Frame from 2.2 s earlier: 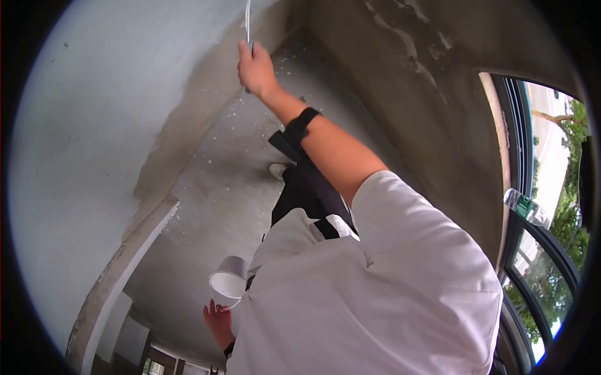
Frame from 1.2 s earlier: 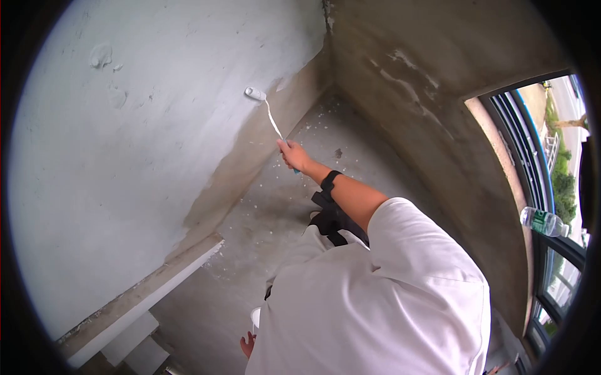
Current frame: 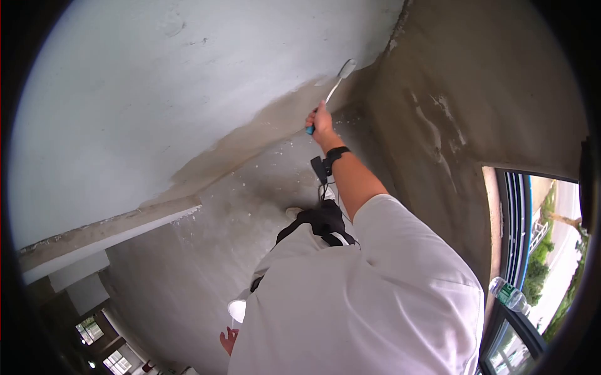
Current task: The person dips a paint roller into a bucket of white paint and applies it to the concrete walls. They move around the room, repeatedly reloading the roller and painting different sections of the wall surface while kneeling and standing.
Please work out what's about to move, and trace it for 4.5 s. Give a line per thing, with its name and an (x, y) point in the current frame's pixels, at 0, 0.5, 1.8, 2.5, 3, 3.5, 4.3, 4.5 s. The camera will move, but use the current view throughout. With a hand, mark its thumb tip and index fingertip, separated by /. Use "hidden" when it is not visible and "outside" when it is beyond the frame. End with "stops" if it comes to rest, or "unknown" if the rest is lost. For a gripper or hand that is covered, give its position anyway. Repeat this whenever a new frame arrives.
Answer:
small paint roller with blue handle: (332, 92) (331, 98) (315, 124) (323, 104) (302, 120) (307, 109) (274, 125) (312, 108)
small white paint bucket: (238, 309) (248, 316) (173, 260) (167, 259) (162, 258) (171, 272) stops
left hand: (221, 333)/(227, 327) (231, 334)/(237, 331) (150, 272)/(155, 269) (126, 262)/(137, 261) (134, 266)/(144, 264) (155, 284)/(152, 282) (150, 286)/(158, 284) (149, 281)/(156, 280)
right hand: (322, 100)/(314, 110) (329, 103)/(322, 114) (308, 136)/(298, 138) (311, 113)/(302, 123) (301, 142)/(300, 148) (297, 123)/(290, 126) (268, 148)/(267, 159) (307, 121)/(301, 132)

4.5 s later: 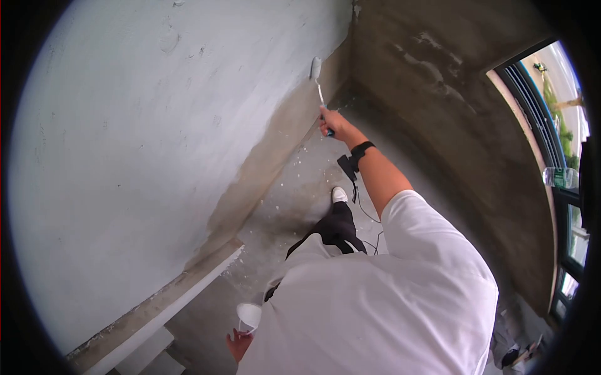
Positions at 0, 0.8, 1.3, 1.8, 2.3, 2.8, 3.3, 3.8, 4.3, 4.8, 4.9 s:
small paint roller with blue handle: (320, 93) (329, 77) (322, 86) (311, 102) (290, 125) (324, 135) (261, 241) (250, 293) (245, 314) stops
small white paint bucket: (249, 314) (248, 315) (247, 304) (245, 297) (240, 298) (240, 280) (234, 282) (231, 315) (231, 327) (227, 336) (228, 336)
left hand: (226, 335)/(233, 330) (224, 337)/(231, 331) (218, 323)/(226, 319) (210, 319)/(219, 315) (205, 320)/(214, 316) (211, 294)/(218, 290) (214, 291)/(225, 282) (217, 329)/(224, 310) (212, 344)/(219, 324) (210, 351)/(215, 330) (209, 353)/(213, 332)
right hand: (321, 106)/(320, 119) (326, 90)/(325, 101) (325, 109)/(328, 121) (314, 125)/(316, 136) (296, 149)/(300, 157) (347, 166)/(358, 165) (301, 246)/(298, 235) (265, 289)/(263, 281) (256, 315)/(260, 308) (255, 318)/(257, 310) (259, 319)/(261, 311)

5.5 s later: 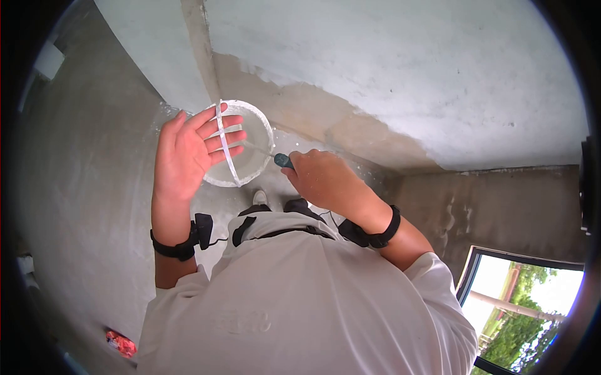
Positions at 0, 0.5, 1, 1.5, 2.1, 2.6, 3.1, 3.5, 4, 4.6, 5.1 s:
small paint roller with blue handle: (265, 152) (279, 161) (276, 165) (280, 158) (324, 178) (380, 194) (381, 202) (385, 206) (367, 215) (385, 203) (394, 158)
small white paint bucket: (236, 143) (222, 148) (220, 143) (223, 137) (317, 138) (376, 184) (371, 188) (372, 189) (381, 189) (373, 185) (298, 136)
left hand: (178, 108)/(227, 108) (171, 112)/(221, 109) (185, 111)/(226, 110) (187, 112)/(226, 110) (296, 102)/(314, 122) (380, 152)/(371, 164) (382, 160)/(369, 168) (381, 158)/(368, 167) (387, 157)/(378, 169) (375, 153)/(370, 162) (290, 98)/(290, 112)
right hand: (289, 171)/(306, 173) (319, 182)/(328, 179) (310, 187)/(310, 177) (311, 182)/(311, 172) (346, 212)/(348, 203) (390, 218)/(388, 217) (384, 220)/(383, 222) (389, 231)/(385, 230) (370, 249)/(368, 244) (369, 229)/(361, 224) (379, 171)/(372, 163)

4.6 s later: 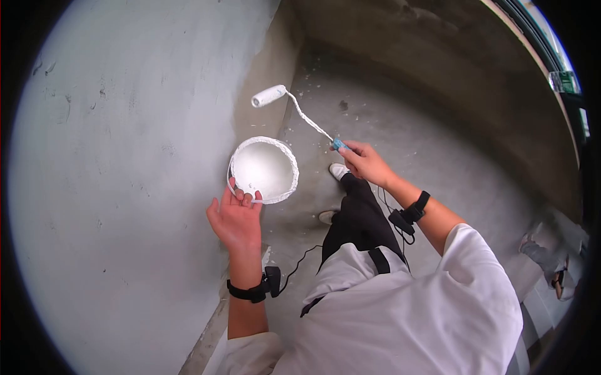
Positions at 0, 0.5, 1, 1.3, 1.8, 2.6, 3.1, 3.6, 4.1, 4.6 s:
small paint roller with blue handle: (306, 119) (258, 81) (252, 89) (249, 80) (251, 78) (249, 65) (247, 96) (233, 133) (248, 73) (241, 45)
small white paint bucket: (264, 170) (239, 213) (238, 268) (242, 273) (243, 263) (256, 289) (263, 298) (266, 293) stops
left hand: (215, 197)/(236, 178) (203, 233)/(215, 228) (210, 288)/(221, 282) (215, 296)/(225, 291) (217, 293)/(227, 285) (234, 318)/(242, 312) (241, 326)/(249, 320) (243, 321)/(252, 315) stops
right hand: (339, 152)/(334, 155) (274, 105)/(268, 112) (273, 112)/(267, 121) (259, 104)/(261, 119) (265, 97)/(269, 112) (259, 81)/(263, 96) (264, 114)/(272, 128) (246, 154)/(252, 167) (256, 88)/(260, 102) (256, 63)/(261, 78)

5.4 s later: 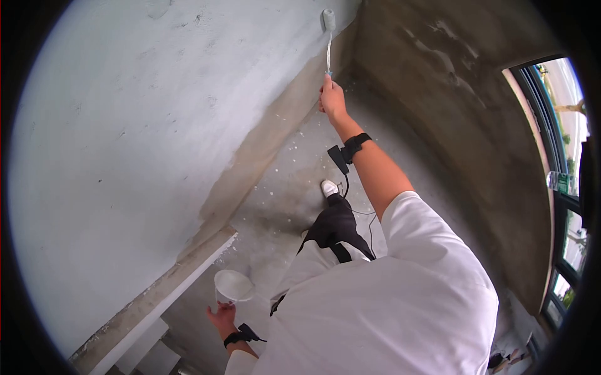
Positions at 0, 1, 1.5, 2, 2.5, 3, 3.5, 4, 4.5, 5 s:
small paint roller with blue handle: (329, 54) (297, 101) (331, 66) (319, 79) (261, 150) (255, 149) (277, 126) (248, 166) (360, 211) (305, 324)
small white paint bucket: (235, 284) (227, 275) (229, 282) (234, 287) (232, 296) (227, 296) (225, 286) (221, 252) (240, 237) (230, 298)
left hand: (206, 306)/(217, 302) (195, 297)/(207, 292) (198, 302)/(210, 298) (204, 305)/(215, 302) (205, 318)/(215, 314) (205, 311)/(214, 310) (200, 289)/(209, 292) (193, 256)/(202, 261) (209, 229)/(215, 238) (203, 279)/(221, 282)
right hand: (326, 77)/(321, 93) (299, 126)/(297, 143) (332, 78)/(326, 92) (325, 99)/(321, 115) (272, 175)/(275, 189) (256, 170)/(256, 183) (276, 138)/(270, 153) (253, 192)/(255, 200) (366, 241)/(369, 241) (311, 351)/(321, 351)

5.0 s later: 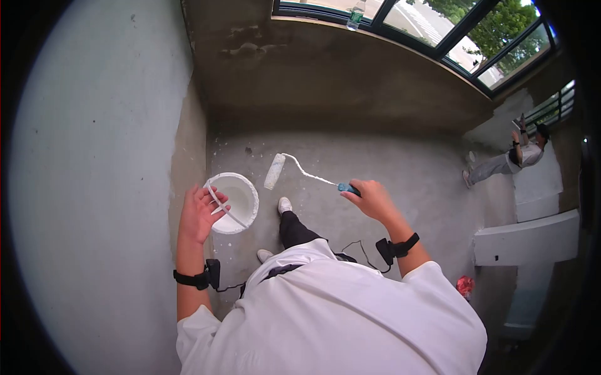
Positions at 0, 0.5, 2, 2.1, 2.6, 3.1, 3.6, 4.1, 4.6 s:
small paint roller with blue handle: (306, 173) (260, 202) (272, 199) (274, 200) (275, 204) (276, 201) (273, 195) (267, 194) (242, 210)
small white paint bucket: (231, 202) (219, 212) (243, 207) (246, 206) (252, 201) (252, 199) (251, 191) (240, 195) (204, 224)
left hand: (195, 184)/(213, 189) (185, 181)/(219, 184) (197, 190)/(222, 186) (200, 186)/(224, 183) (206, 182)/(228, 184) (207, 180)/(227, 183) (206, 178)/(225, 184) (197, 184)/(217, 185) (171, 216)/(189, 210)
right hand: (343, 194)/(354, 194) (297, 204)/(310, 200) (305, 205)/(319, 201) (307, 206)/(320, 201) (312, 214)/(319, 210) (313, 210)/(317, 205) (311, 201)/(314, 198) (304, 195)/(306, 190) (280, 206)/(284, 199)

